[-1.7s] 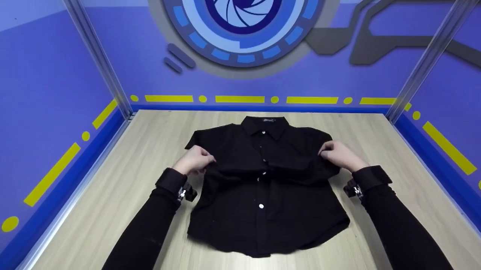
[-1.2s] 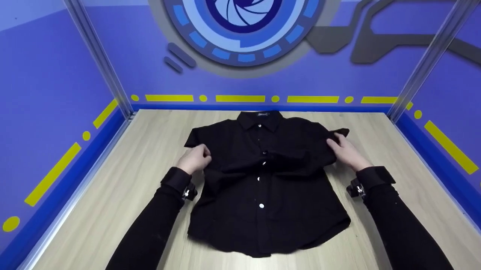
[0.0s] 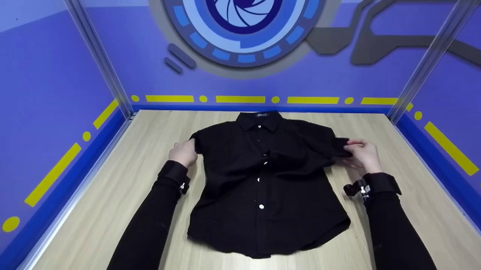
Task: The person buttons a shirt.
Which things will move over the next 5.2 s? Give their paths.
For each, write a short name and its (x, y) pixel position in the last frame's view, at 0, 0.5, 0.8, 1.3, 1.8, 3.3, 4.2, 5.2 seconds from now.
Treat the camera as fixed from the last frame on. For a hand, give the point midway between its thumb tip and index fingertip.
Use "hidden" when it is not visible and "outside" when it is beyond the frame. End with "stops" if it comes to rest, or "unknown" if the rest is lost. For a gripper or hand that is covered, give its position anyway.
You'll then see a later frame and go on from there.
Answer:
left hand: (197, 149) (194, 152) (192, 148) (195, 128) (186, 135) (230, 172) (250, 164) (217, 167)
right hand: (347, 148) (361, 152) (362, 151) (362, 151) (362, 151) (308, 179) (272, 163) (327, 180)

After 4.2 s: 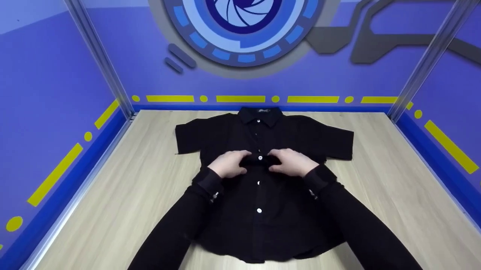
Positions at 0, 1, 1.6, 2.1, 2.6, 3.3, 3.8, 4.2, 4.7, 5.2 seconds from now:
black short-sleeved shirt: (263, 181) (262, 174) (266, 156) (264, 163) (264, 141) (264, 167) (265, 169) (265, 171) stops
left hand: (250, 163) (218, 167) (205, 142) (215, 177) (208, 153) (219, 192) (219, 187) (217, 187) (198, 161) (189, 152)
right hand: (272, 162) (327, 179) (341, 142) (331, 168) (342, 155) (314, 189) (314, 184) (319, 185) stops

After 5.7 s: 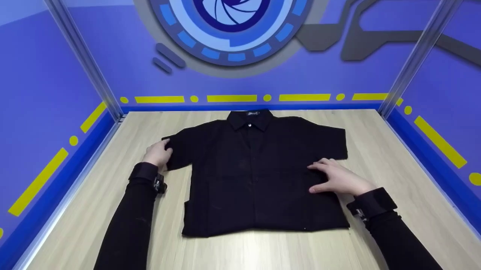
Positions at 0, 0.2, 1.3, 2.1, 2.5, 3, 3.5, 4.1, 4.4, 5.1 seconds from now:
black short-sleeved shirt: (257, 175) (257, 175) (258, 175) (259, 175) (259, 176) (260, 180) (259, 182) (259, 186) (259, 186) (259, 190)
left hand: (172, 145) (170, 145) (170, 145) (209, 162) (244, 145) (250, 167) (253, 152) (250, 162) (250, 162) (254, 155)
right hand: (311, 181) (312, 181) (313, 179) (314, 185) (313, 185) (314, 188) (263, 154) (257, 156) (259, 155) (264, 160)

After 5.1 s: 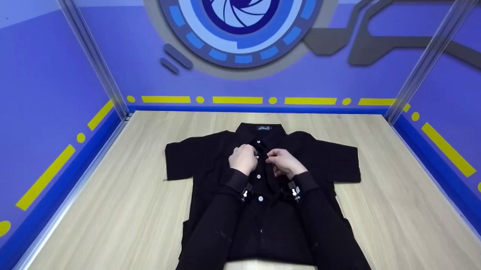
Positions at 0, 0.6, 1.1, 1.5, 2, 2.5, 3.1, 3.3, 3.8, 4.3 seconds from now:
left hand: (258, 157) (260, 156) (257, 145) (259, 141) (260, 143) (259, 142) (259, 144) stops
right hand: (268, 163) (267, 157) (270, 144) (270, 142) (266, 143) stops

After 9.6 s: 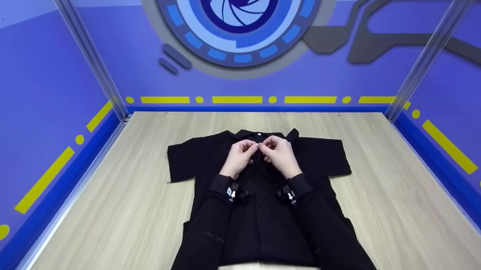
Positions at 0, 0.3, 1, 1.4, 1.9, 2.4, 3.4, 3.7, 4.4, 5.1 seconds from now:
right hand: (263, 148) (263, 150) (263, 151) (263, 151) (263, 151) (263, 150) (261, 157) (259, 174) (264, 177) (273, 172)

